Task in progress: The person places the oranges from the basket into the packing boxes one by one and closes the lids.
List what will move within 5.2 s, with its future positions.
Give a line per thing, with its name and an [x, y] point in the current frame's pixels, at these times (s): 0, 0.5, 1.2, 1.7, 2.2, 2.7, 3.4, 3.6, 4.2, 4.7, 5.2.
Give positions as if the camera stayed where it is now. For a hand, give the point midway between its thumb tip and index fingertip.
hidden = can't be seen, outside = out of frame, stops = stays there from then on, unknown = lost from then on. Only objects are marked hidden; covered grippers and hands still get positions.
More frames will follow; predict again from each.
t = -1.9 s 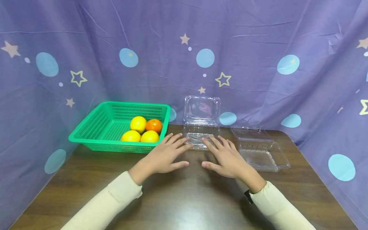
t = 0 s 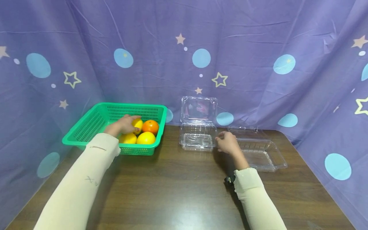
yellow orange: [136, 125] [137, 125] [137, 125] [139, 123] [139, 123] [139, 126] [143, 115] [149, 112] [182, 118] [197, 130] [196, 135]
left hand: [136, 123] [137, 124] [137, 125] [137, 122] [137, 124] [138, 127] [144, 117] [151, 115] [183, 122] [197, 134] [196, 137]

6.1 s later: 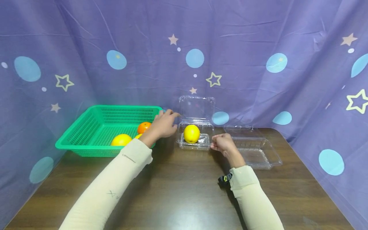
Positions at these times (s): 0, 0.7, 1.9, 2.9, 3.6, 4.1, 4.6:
yellow orange: [139, 137] [139, 137] [145, 134] [157, 115] [180, 117] [195, 122] [204, 128]
left hand: [174, 120] [147, 135] [145, 136] [159, 117] [181, 120] [196, 124] [205, 130]

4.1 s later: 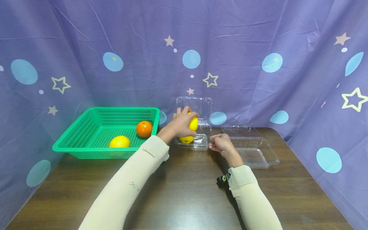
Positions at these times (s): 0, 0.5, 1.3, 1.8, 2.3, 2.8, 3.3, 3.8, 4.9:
yellow orange: [192, 123] [202, 129] [204, 133] [203, 135] stops
left hand: [194, 125] [202, 130] [204, 134] [204, 136] [202, 133] [193, 121] [180, 111] [172, 110] [174, 111]

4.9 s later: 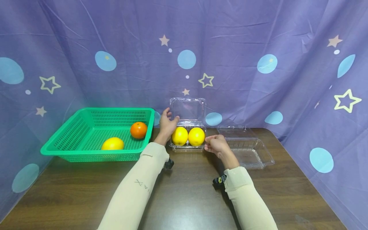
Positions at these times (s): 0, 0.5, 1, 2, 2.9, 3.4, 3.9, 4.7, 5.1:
left hand: [169, 112] [169, 108] [170, 105] [174, 115] [173, 125] [171, 128] [170, 134] [170, 143] [170, 144]
right hand: [201, 140] [201, 140] [201, 140] [203, 138] [201, 125] [200, 129] [200, 135] [202, 142] [200, 142]

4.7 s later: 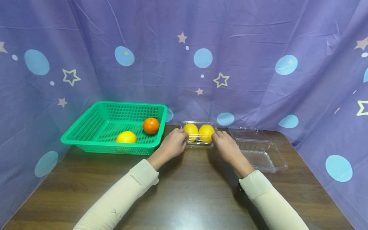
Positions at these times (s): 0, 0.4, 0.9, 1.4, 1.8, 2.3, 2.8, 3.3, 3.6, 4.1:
left hand: [182, 141] [181, 142] [181, 140] [181, 141] [180, 141] [180, 141] [182, 142] [185, 137] [184, 135] [183, 132]
right hand: [213, 141] [212, 142] [210, 143] [211, 141] [210, 140] [210, 141] [208, 142] [205, 137] [203, 135] [202, 132]

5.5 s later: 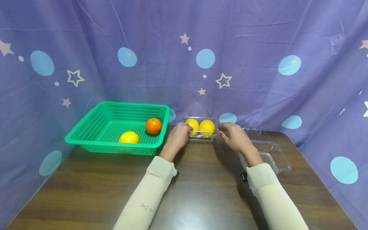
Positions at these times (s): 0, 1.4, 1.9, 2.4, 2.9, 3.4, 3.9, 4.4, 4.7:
clear plastic clamshell box: [263, 151] [263, 151] [260, 151] [259, 151] [257, 152] [259, 149] [257, 147] [250, 145] [241, 145]
right hand: [215, 130] [268, 138] [266, 143] [262, 143] [264, 145] [265, 147] [264, 145] [258, 142] [249, 142]

